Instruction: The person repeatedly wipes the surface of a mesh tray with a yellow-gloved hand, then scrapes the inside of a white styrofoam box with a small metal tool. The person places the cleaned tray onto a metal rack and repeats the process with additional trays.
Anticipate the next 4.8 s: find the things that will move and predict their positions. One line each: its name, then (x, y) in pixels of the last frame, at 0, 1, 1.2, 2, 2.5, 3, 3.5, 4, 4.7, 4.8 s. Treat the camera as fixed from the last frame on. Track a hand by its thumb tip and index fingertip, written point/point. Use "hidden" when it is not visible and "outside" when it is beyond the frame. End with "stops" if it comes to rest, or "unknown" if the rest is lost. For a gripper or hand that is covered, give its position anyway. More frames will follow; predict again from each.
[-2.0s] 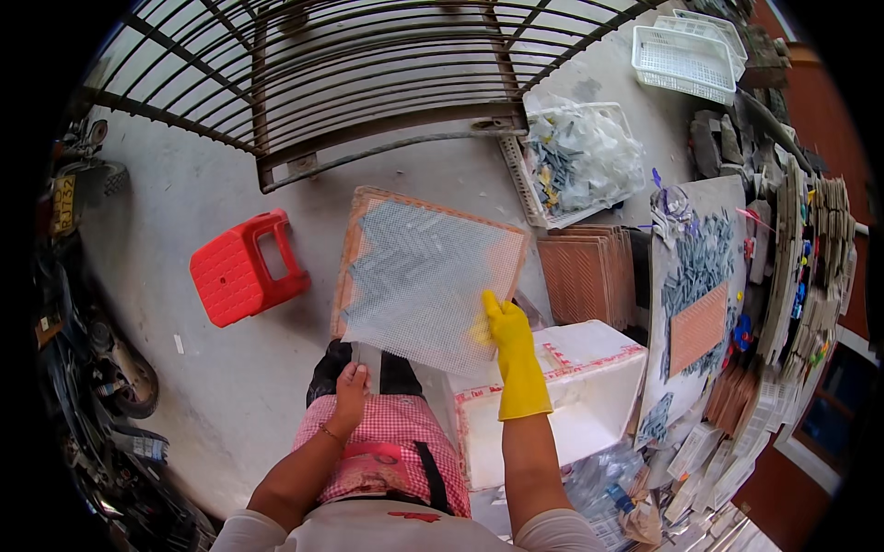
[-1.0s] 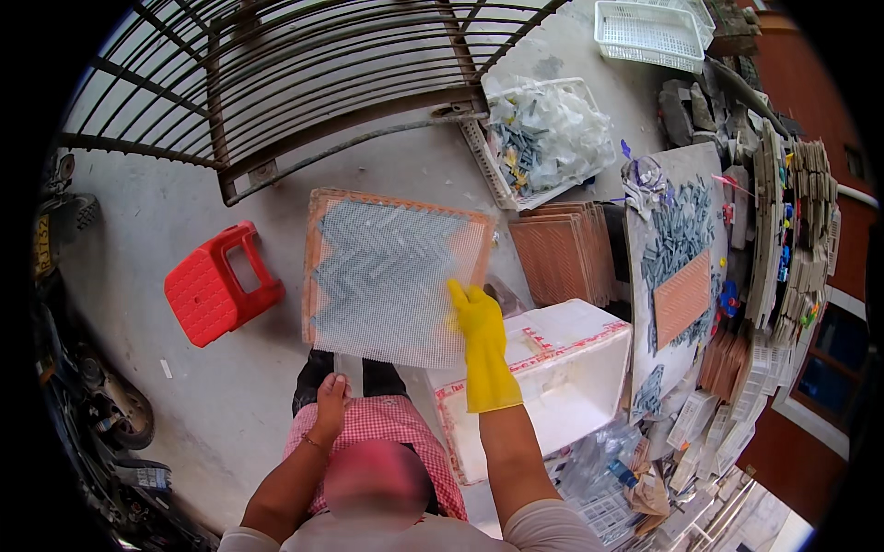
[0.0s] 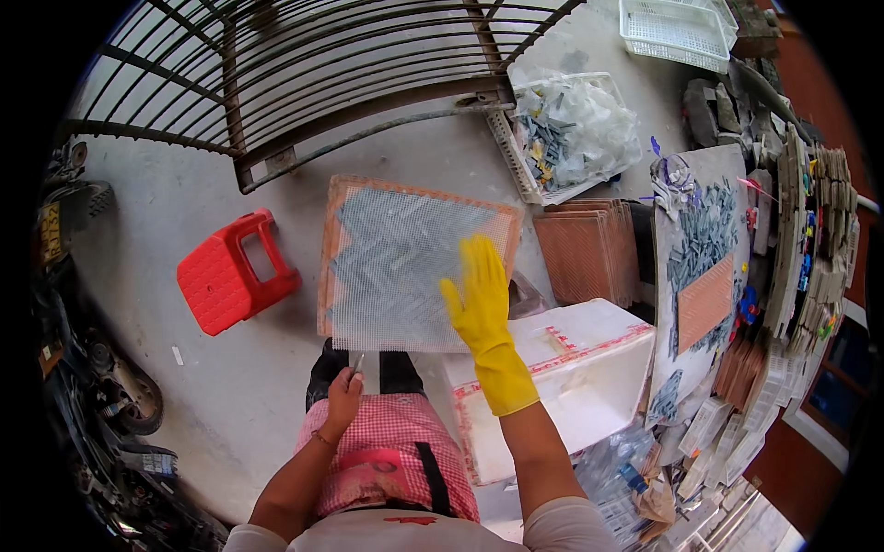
small metal tweezers: (359, 364) (264, 340) (276, 337) (268, 344) (272, 338) (294, 277) (300, 264) (283, 293) (263, 329) (254, 332)
left hand: (359, 375)/(362, 380) (271, 355)/(275, 353) (282, 353)/(285, 353) (273, 356)/(276, 356) (278, 347)/(278, 349) (301, 279)/(307, 275) (309, 268)/(312, 258) (304, 269)/(316, 268) (270, 333)/(277, 339) (262, 336)/(267, 341)
right hand: (454, 279)/(475, 246) (438, 248)/(471, 230) (344, 236)/(373, 203) (376, 251)/(404, 215) (351, 275)/(371, 237) (343, 276)/(358, 238) (334, 280)/(340, 239) (308, 254)/(315, 214) (397, 286)/(407, 248) (435, 257)/(462, 225)

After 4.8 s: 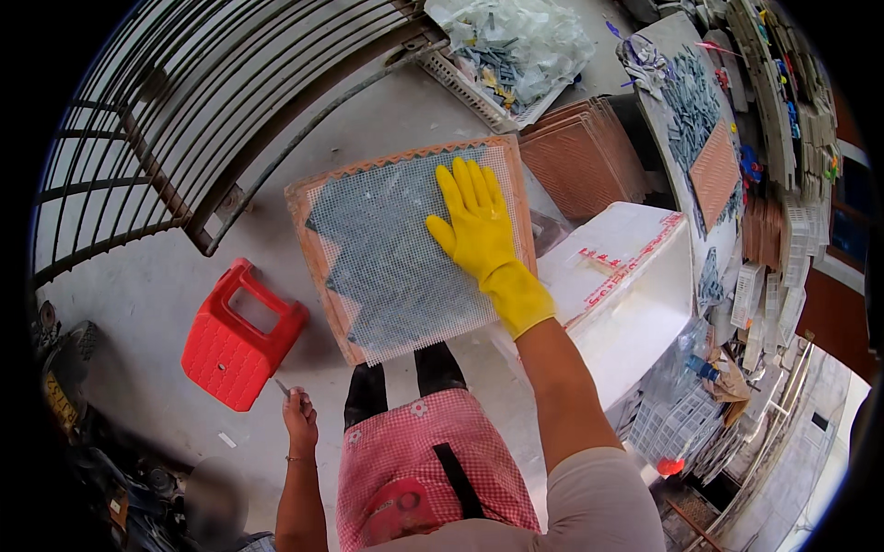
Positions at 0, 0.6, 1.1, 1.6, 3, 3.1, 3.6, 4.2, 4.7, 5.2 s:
small metal tweezers: (283, 388) (293, 387) (287, 381) (292, 394) (300, 330) (305, 332) (297, 338) (303, 337) (288, 357) (283, 378)
left hand: (293, 388)/(301, 390) (306, 386)/(313, 390) (300, 387)/(307, 392) (303, 394)/(307, 399) (318, 338)/(321, 323) (322, 336)/(324, 321) (311, 336)/(312, 324) (318, 337)/(320, 323) (301, 357)/(304, 344) (297, 379)/(304, 368)
right hand: (438, 223)/(453, 175) (425, 219)/(438, 169) (324, 321)/(318, 266) (425, 297)/(454, 254) (465, 253)/(500, 220) (472, 252)/(512, 227) (462, 254)/(500, 220) (458, 258)/(493, 223) (316, 349)/(308, 308) (292, 327)/(297, 279)

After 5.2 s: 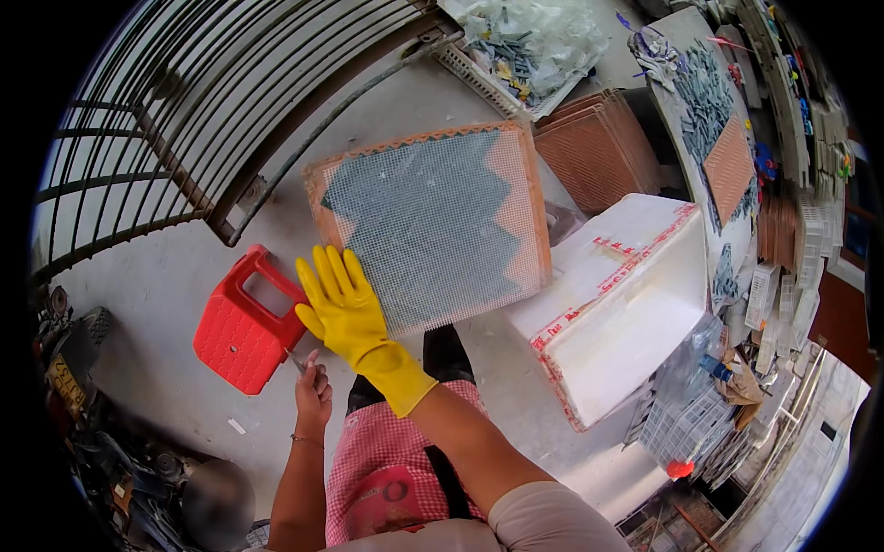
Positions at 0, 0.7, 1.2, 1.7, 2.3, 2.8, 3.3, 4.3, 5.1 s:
small metal tweezers: (296, 360) (316, 309) (321, 311) (318, 310) (324, 298) (325, 298) (295, 335) (285, 370) (293, 317)
left hand: (310, 361)/(318, 351) (334, 303)/(333, 289) (334, 302)/(333, 290) (335, 302)/(334, 289) (340, 299)/(338, 284) (342, 296)/(340, 283) (312, 330)/(313, 316) (296, 359)/(299, 348) (312, 311)/(316, 296)
right hand: (307, 305)/(314, 257) (331, 180)/(333, 123) (362, 222)/(370, 165) (431, 188)/(463, 147) (455, 150)/(495, 124) (410, 162)/(428, 117) (319, 213)/(322, 171) (357, 286)/(373, 242) (379, 290)/(384, 249)

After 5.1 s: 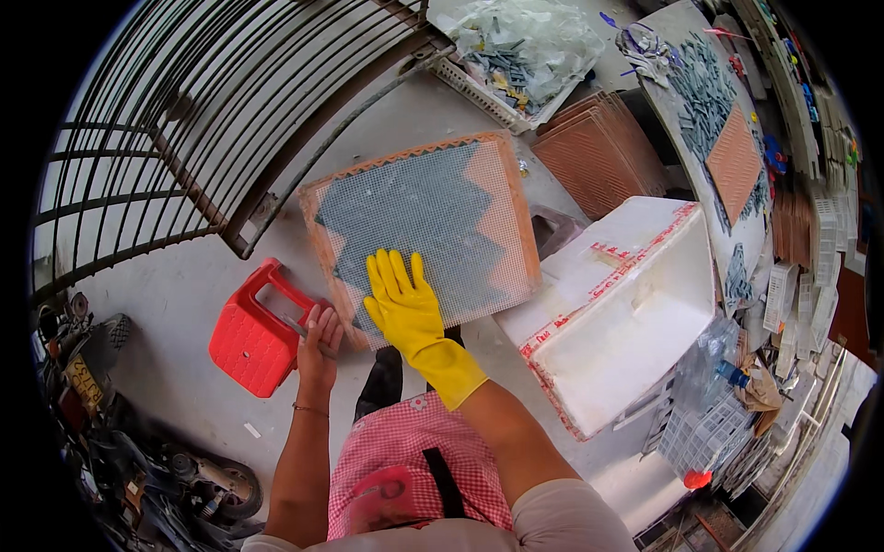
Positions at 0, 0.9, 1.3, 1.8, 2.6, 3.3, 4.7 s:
small metal tweezers: (296, 326) (314, 295) (305, 288) hidden hidden hidden hidden
left hand: (312, 320)/(318, 306) (329, 293)/(334, 285) (316, 280)/(326, 283) (352, 281)/(363, 275) (125, 522)/(167, 542) unknown
right hand: (371, 301)/(373, 262) (413, 328)/(406, 295) (455, 386)/(459, 365) (522, 394)/(522, 374) (704, 336)/(700, 299) (702, 366)/(716, 324) (680, 383)/(682, 358)

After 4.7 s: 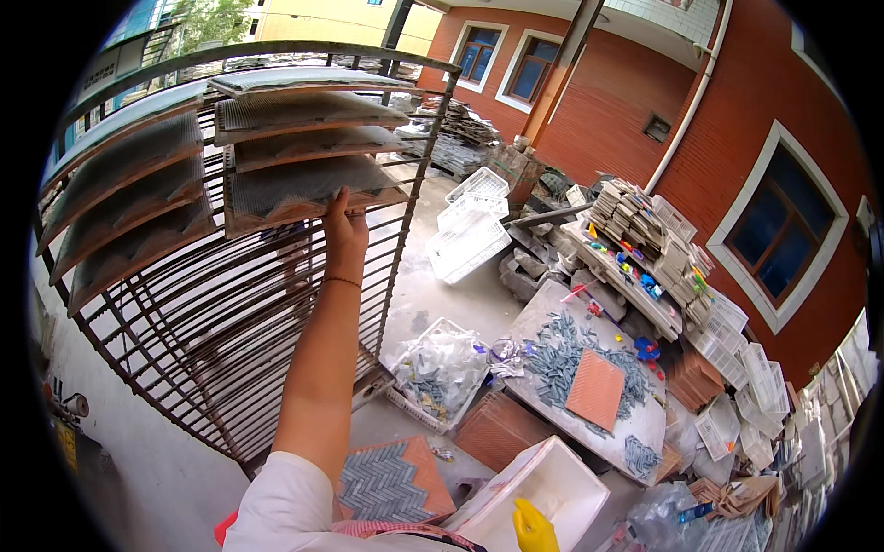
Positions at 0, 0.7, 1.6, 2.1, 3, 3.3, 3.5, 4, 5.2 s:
orange tray with grey herringbone tiles: (311, 193) (314, 176) hidden hidden hidden hidden hidden hidden hidden
small metal tweezers: (355, 213) hidden hidden (473, 529) (500, 522) (492, 523) (494, 524) (494, 523) (508, 528)
left hand: (345, 188)/(335, 180) (357, 194)/(361, 169) (318, 499)/(317, 509) (468, 531)/(463, 536) (497, 526)/(494, 529) (490, 525)/(487, 529) (492, 527)/(490, 531) (492, 526)/(490, 530) (506, 531)/(504, 535)
right hand: (524, 517)/(525, 509) outside/(522, 544) (450, 527)/(452, 520) outside/(532, 548) outside/(546, 548) (552, 542)/(547, 537) (549, 543)/(545, 536) (563, 523)/(559, 518) (571, 517)/(568, 513)

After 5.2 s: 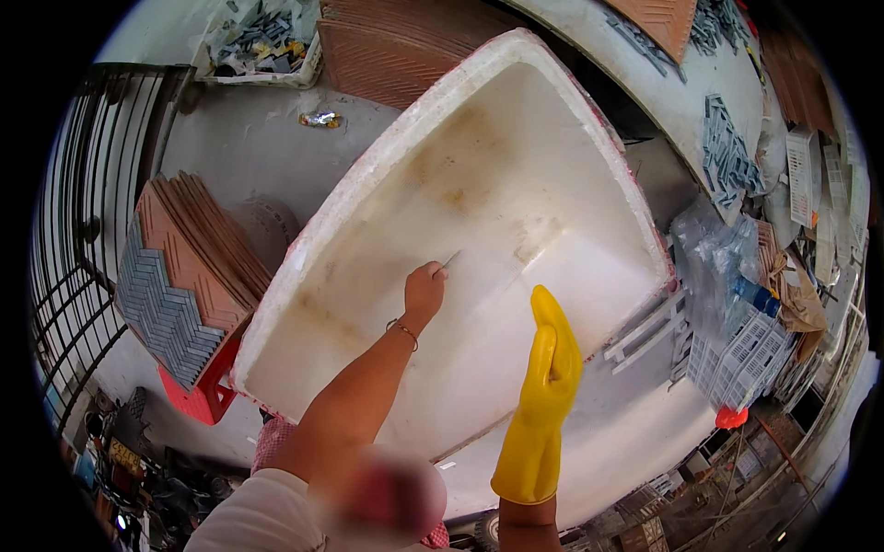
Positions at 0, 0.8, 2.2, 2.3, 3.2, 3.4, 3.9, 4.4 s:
small metal tweezers: (449, 262) (417, 244) (421, 270) (420, 283) (314, 439) (259, 432) (278, 434) (356, 390)
white mesh sheet: hidden hidden (416, 297) (414, 314) (413, 359) (418, 338) (519, 272) (472, 284)
left hand: (443, 272)/(442, 279) (415, 256)/(415, 261) (414, 283)/(417, 293) (414, 294)/(416, 303) (305, 446)/(307, 454) (255, 441)/(262, 447) (271, 445)/(278, 449) (353, 393)/(360, 398)
right hand: (549, 331)/(548, 304) (538, 314)/(536, 288) (473, 270)/(483, 230) (477, 276)/(476, 249) (492, 385)/(478, 361) (492, 367)/(487, 345) (543, 356)/(545, 333) (507, 357)/(501, 334)

